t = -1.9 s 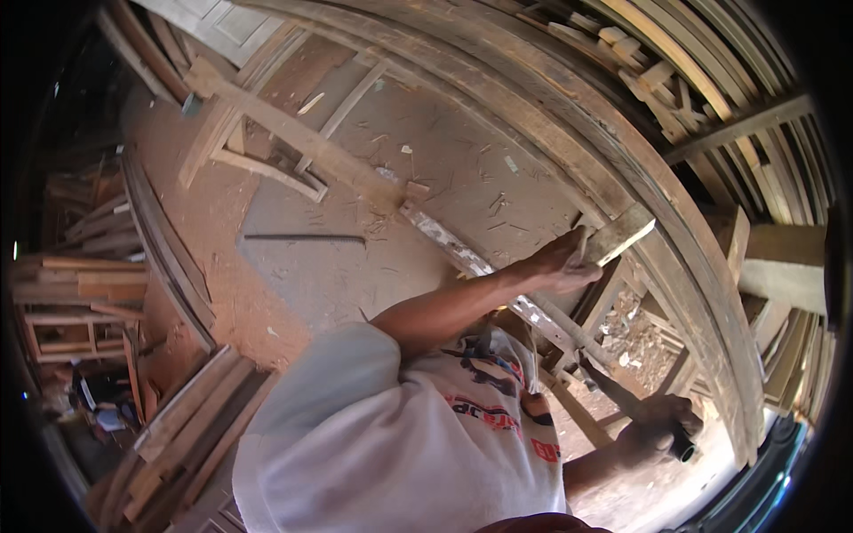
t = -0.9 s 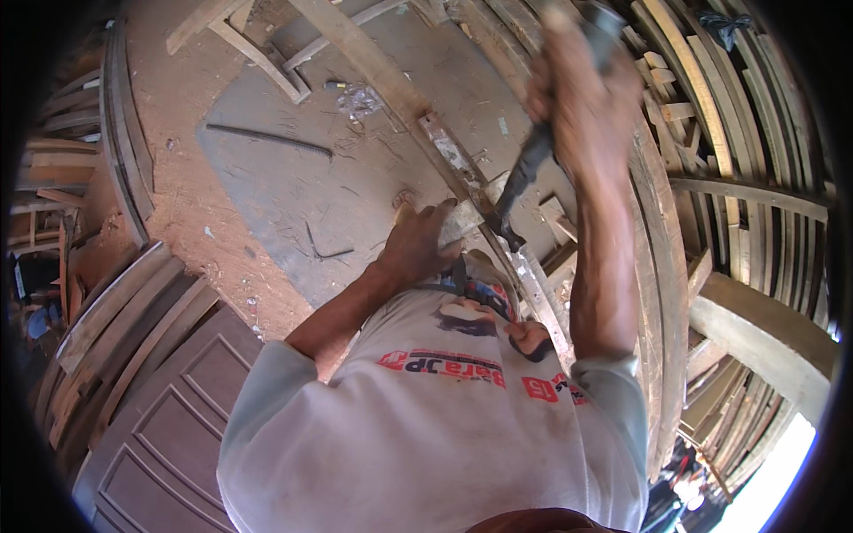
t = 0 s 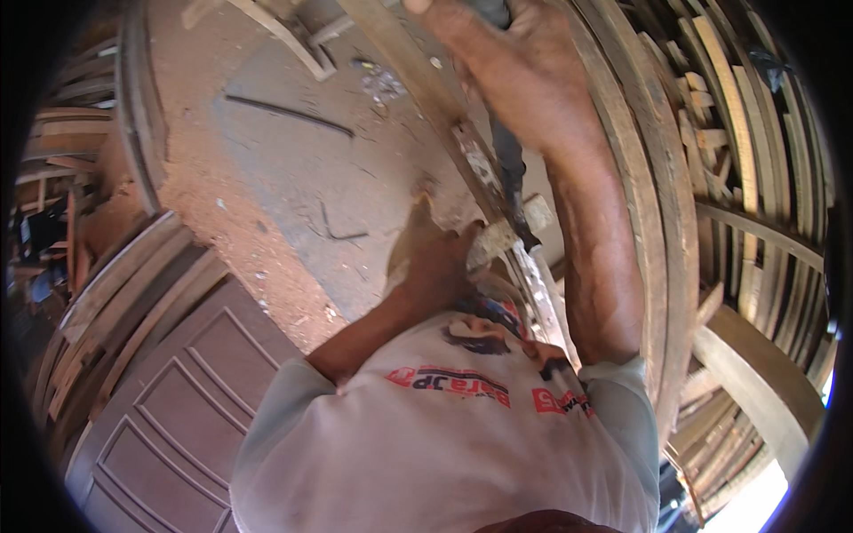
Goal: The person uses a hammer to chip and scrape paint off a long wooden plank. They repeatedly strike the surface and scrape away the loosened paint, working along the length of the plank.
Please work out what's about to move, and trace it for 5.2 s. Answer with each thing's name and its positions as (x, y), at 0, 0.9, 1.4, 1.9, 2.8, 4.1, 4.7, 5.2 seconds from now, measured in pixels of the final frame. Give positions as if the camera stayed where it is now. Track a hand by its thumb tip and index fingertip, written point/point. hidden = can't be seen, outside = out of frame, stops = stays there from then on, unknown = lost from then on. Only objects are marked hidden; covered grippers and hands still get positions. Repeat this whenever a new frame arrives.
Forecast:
dark-handled claw hammer: (505, 140) (505, 126) (584, 295) (663, 383) (676, 331) (670, 341) (667, 334) (667, 334)
short pale wooden block: (508, 232) (502, 220) (493, 234) (500, 215) (620, 158) (644, 112) stops
left hand: (484, 269)/(477, 227) (494, 252)/(477, 216) (492, 259)/(470, 222) (498, 240)/(490, 231) (593, 180)/(598, 143) (507, 296)/(540, 271) (507, 291)/(538, 264) (516, 300)/(547, 280)
right hand: (423, 6)/(438, 16) outside/(452, 13) (634, 312)/(622, 305) (696, 429)/(694, 409) (671, 357)/(663, 354) (671, 407)/(676, 393) (654, 377)/(649, 361) (586, 327)/(584, 326)

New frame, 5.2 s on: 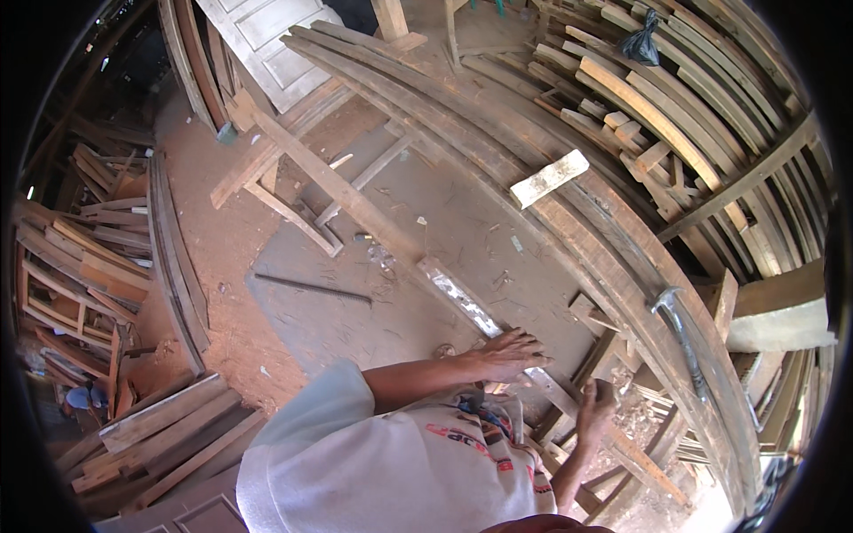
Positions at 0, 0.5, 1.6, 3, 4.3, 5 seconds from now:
wooden strip with flaking white paint: (509, 344) (490, 353) (485, 507) outside outside outside
left hand: (526, 386)/(548, 359) (515, 404)/(536, 386) (370, 516)/(373, 508) outside outside outside
right hand: (594, 380)/(597, 382) (521, 417)/(545, 412) (436, 522)/(430, 524) outside outside outside

